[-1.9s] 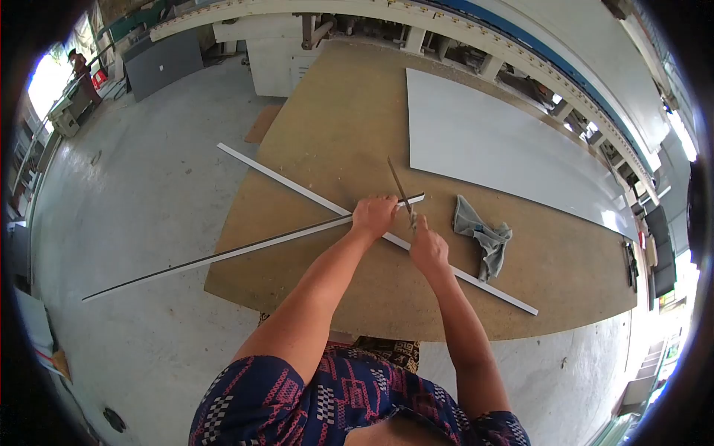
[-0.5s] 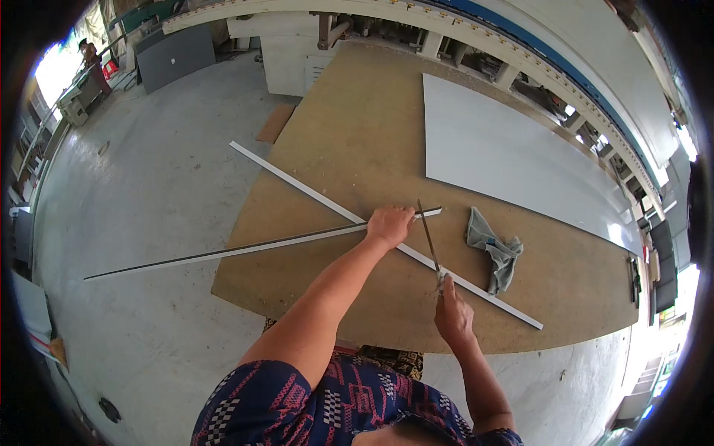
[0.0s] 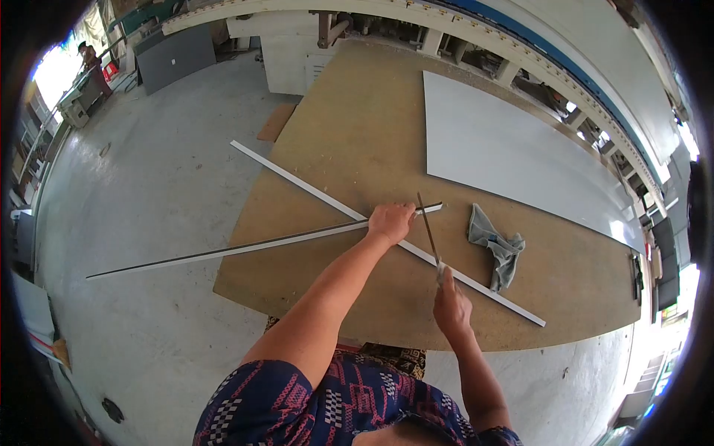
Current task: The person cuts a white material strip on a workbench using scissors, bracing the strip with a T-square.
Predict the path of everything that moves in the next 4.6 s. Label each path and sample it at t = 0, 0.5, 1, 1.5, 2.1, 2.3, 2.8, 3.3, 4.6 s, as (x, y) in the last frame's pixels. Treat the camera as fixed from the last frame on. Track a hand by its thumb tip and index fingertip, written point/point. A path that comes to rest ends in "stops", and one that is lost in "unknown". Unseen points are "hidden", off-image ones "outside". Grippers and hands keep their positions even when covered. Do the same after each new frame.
long metal file with wrapped handle: (431, 240) (430, 233) (436, 244) (423, 207) (430, 209) (431, 208) (444, 195) (433, 222) (439, 249)
white trim strip with dark edge: (271, 241) (273, 243) (277, 248) (274, 241) (280, 228) (284, 230) (282, 233) (281, 233) (268, 239)
right hand: (442, 295)/(450, 269) (441, 285)/(449, 262) (445, 293)/(456, 269) (429, 245)/(437, 222) (432, 246)/(441, 226) (433, 238)/(441, 221) (444, 237)/(450, 224) (437, 267)/(447, 244) (447, 301)/(455, 278)

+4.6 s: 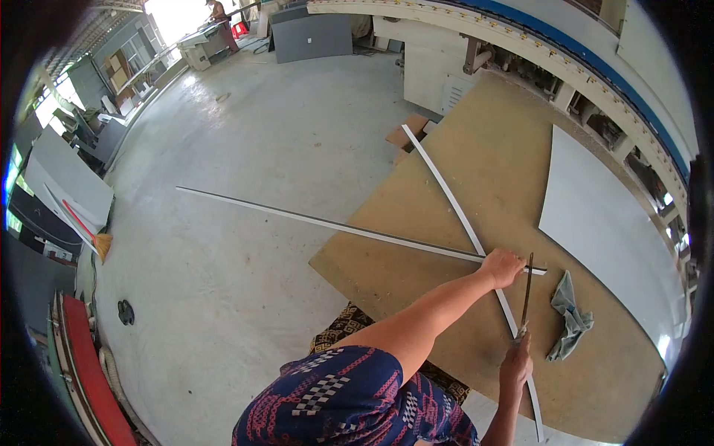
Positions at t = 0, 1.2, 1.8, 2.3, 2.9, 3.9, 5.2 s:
long metal file with wrapped handle: (527, 301) (525, 299) (525, 297) (528, 291) (527, 293) (531, 267) (525, 303)
white trim strip with dark edge: (382, 236) (382, 237) (383, 239) (400, 243) (400, 243) (399, 242) (395, 246)
right hand: (513, 351)/(529, 333) (510, 348)/(525, 329) (514, 340)/(529, 320) (515, 338)/(530, 321) (512, 339)/(530, 322) (523, 301)/(537, 285) (511, 348)/(527, 331)

